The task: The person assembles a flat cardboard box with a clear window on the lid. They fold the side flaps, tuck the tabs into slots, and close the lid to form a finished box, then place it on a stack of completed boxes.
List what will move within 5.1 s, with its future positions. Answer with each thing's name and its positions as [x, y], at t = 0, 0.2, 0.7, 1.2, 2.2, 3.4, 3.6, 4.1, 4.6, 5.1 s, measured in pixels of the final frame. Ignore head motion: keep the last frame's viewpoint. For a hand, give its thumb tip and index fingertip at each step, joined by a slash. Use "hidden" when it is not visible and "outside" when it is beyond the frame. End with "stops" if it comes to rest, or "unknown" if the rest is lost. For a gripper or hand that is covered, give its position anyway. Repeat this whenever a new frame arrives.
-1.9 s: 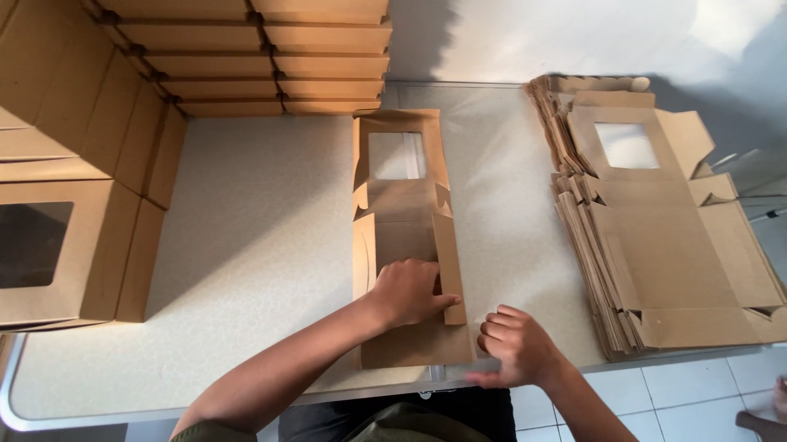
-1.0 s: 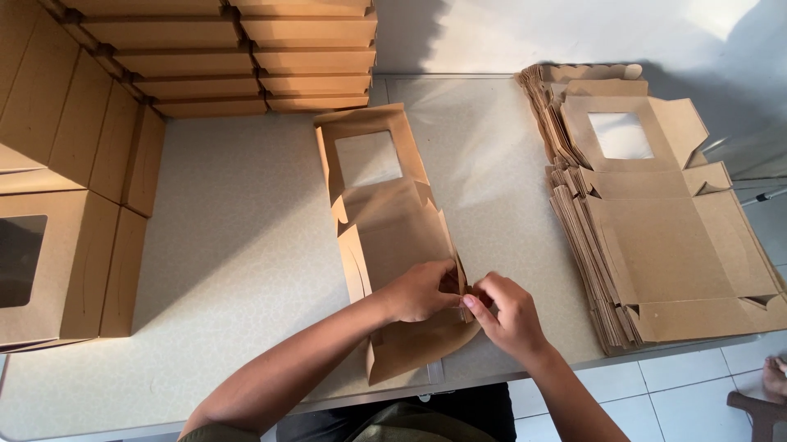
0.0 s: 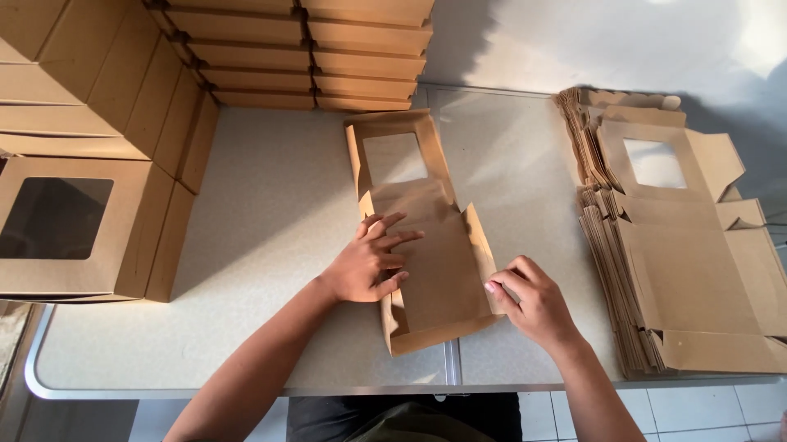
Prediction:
brown cardboard box with clear window: [418, 233] [416, 233] [420, 228] [423, 228] [423, 226] [422, 230] [423, 227] [408, 228] [405, 231] [399, 236]
left hand: [407, 276]/[394, 274] [408, 270]/[403, 271] [400, 263]/[401, 268] [403, 264]/[398, 271] [398, 265]/[392, 275] [401, 249]/[375, 191] [385, 247]/[378, 194] [346, 222]/[348, 179] [362, 226]/[372, 196] [360, 220]/[360, 185]
right hand: [492, 284]/[492, 286] [465, 298]/[478, 277] [408, 325]/[398, 332] [407, 309]/[400, 319] [398, 306]/[388, 301] [489, 196]/[481, 182] [483, 207]/[462, 178] [463, 224]/[455, 188] [461, 241]/[450, 204] [450, 240]/[448, 213]

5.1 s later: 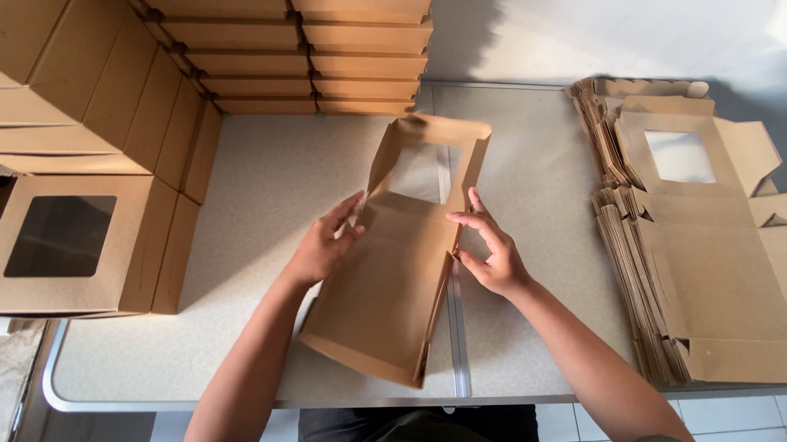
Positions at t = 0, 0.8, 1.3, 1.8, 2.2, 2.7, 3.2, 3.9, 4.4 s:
brown cardboard box with clear window: [401, 246] [401, 255] [405, 240] [401, 239] [401, 238] [400, 235] [429, 222] [434, 233] [402, 203]
left hand: [361, 230]/[361, 193] [387, 253]/[375, 201] [393, 275]/[390, 230] [430, 312]/[437, 266] [431, 305]/[434, 264] [438, 305]/[435, 280] [346, 219]/[354, 211] [378, 234]/[378, 226] [350, 208]/[346, 203]
right hand: [454, 249]/[452, 221] [431, 289]/[443, 227] [430, 271]/[463, 213] [469, 231]/[459, 210] [461, 233]/[448, 231] [451, 257]/[442, 268] [489, 232]/[486, 249] [490, 234]/[471, 239] [486, 225]/[477, 198]

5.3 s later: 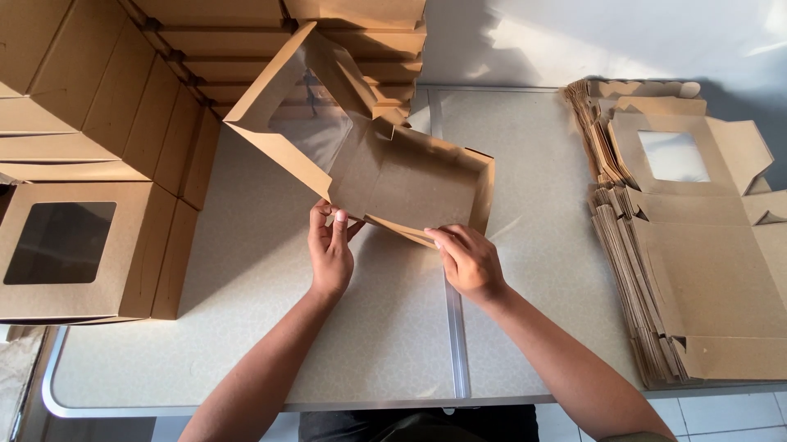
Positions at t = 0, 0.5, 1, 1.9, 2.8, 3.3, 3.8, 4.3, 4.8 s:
brown cardboard box with clear window: [379, 166] [384, 165] [387, 176] [391, 194] [397, 226] [392, 238] [392, 242] [397, 244] [393, 249]
left hand: [338, 211]/[341, 216] [373, 224]/[357, 207] [378, 235]/[364, 222] [353, 220]/[359, 210] [347, 230]/[365, 213] [339, 233]/[354, 225] [336, 233]/[352, 225] [338, 234]/[351, 225] [342, 237]/[353, 224]
right hand: [442, 240]/[428, 233] [432, 250]/[418, 242] [430, 259]/[416, 252] [474, 244]/[469, 234] [471, 220]/[460, 197] [454, 237]/[450, 235] [454, 247]/[432, 251] [456, 256]/[451, 264] [454, 264]/[444, 264]

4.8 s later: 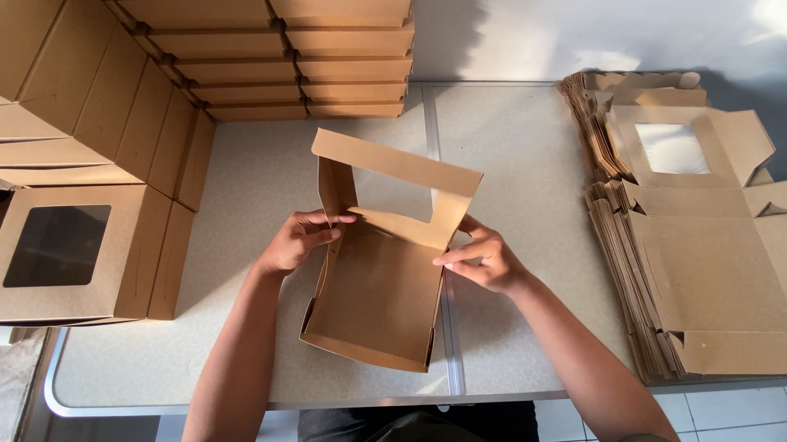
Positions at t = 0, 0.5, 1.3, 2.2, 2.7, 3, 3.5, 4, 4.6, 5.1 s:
brown cardboard box with clear window: [386, 248] [387, 243] [366, 249] [367, 228] [362, 249] [362, 256] [362, 247] [366, 232] [390, 224] [436, 214]
left hand: [336, 237]/[346, 223] [340, 235]/[351, 218] [324, 209]/[327, 197] [327, 207]/[321, 198] [332, 227]/[319, 181] [298, 209]/[323, 187] [297, 218]/[320, 181] [300, 206]/[317, 178] [324, 232]/[326, 185] [393, 263]/[362, 194]
right hand: [446, 262]/[435, 262] [443, 245]/[471, 232] [436, 240]/[444, 209] [430, 246]/[425, 232] [441, 241]/[435, 243] [434, 278]/[451, 211] [433, 255]/[435, 220] [433, 234]/[440, 199] [445, 233]/[452, 191] [501, 198]/[491, 168]

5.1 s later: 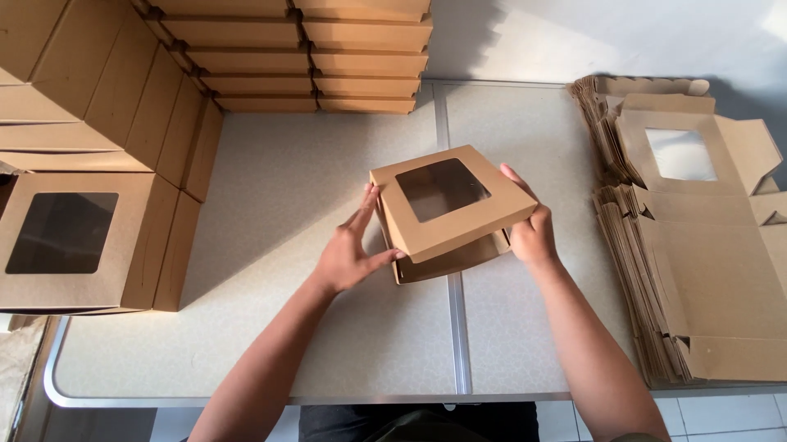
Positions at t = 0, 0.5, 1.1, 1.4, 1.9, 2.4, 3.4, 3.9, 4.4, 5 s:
brown cardboard box with clear window: [449, 211] [446, 210] [423, 205] [411, 204] [411, 204] [411, 200] [409, 188] [410, 192] [399, 203] [416, 212]
left hand: [404, 259]/[375, 189] [405, 240]/[378, 183] [359, 231]/[364, 176] [338, 232]/[363, 183] [364, 266]/[367, 192] [367, 254]/[366, 199] [372, 247]/[363, 193] [376, 244]/[370, 201] [353, 207]/[328, 167] [368, 241]/[337, 188]
right hand: [514, 197]/[505, 167] [512, 198]/[501, 172] [478, 223]/[486, 182] [469, 239]/[474, 192] [451, 285]/[460, 199] [450, 270]/[454, 211] [466, 231]/[469, 221] [455, 242]/[458, 232] [450, 259]/[453, 250] [460, 246]/[493, 190]

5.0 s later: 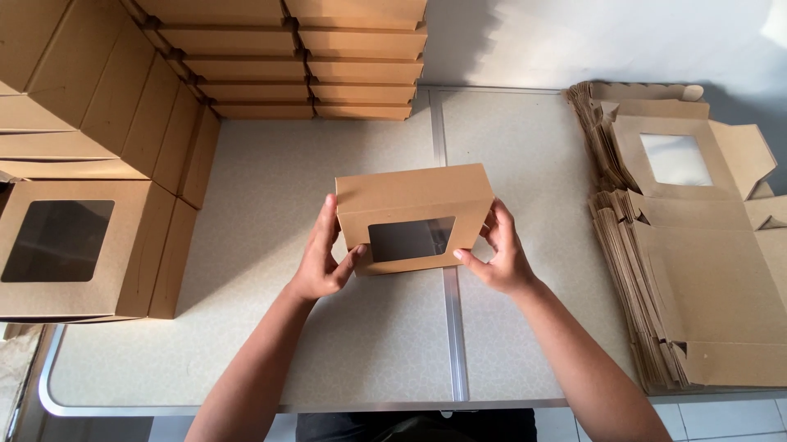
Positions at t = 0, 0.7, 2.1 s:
brown cardboard box with clear window: [412, 219] [358, 231] outside
left hand: [363, 248]/[333, 195] [307, 222]/[303, 179] [343, 213]/[349, 227]
right hand: [456, 253]/[488, 197] [420, 253]/[436, 192] [70, 325]/[33, 289]

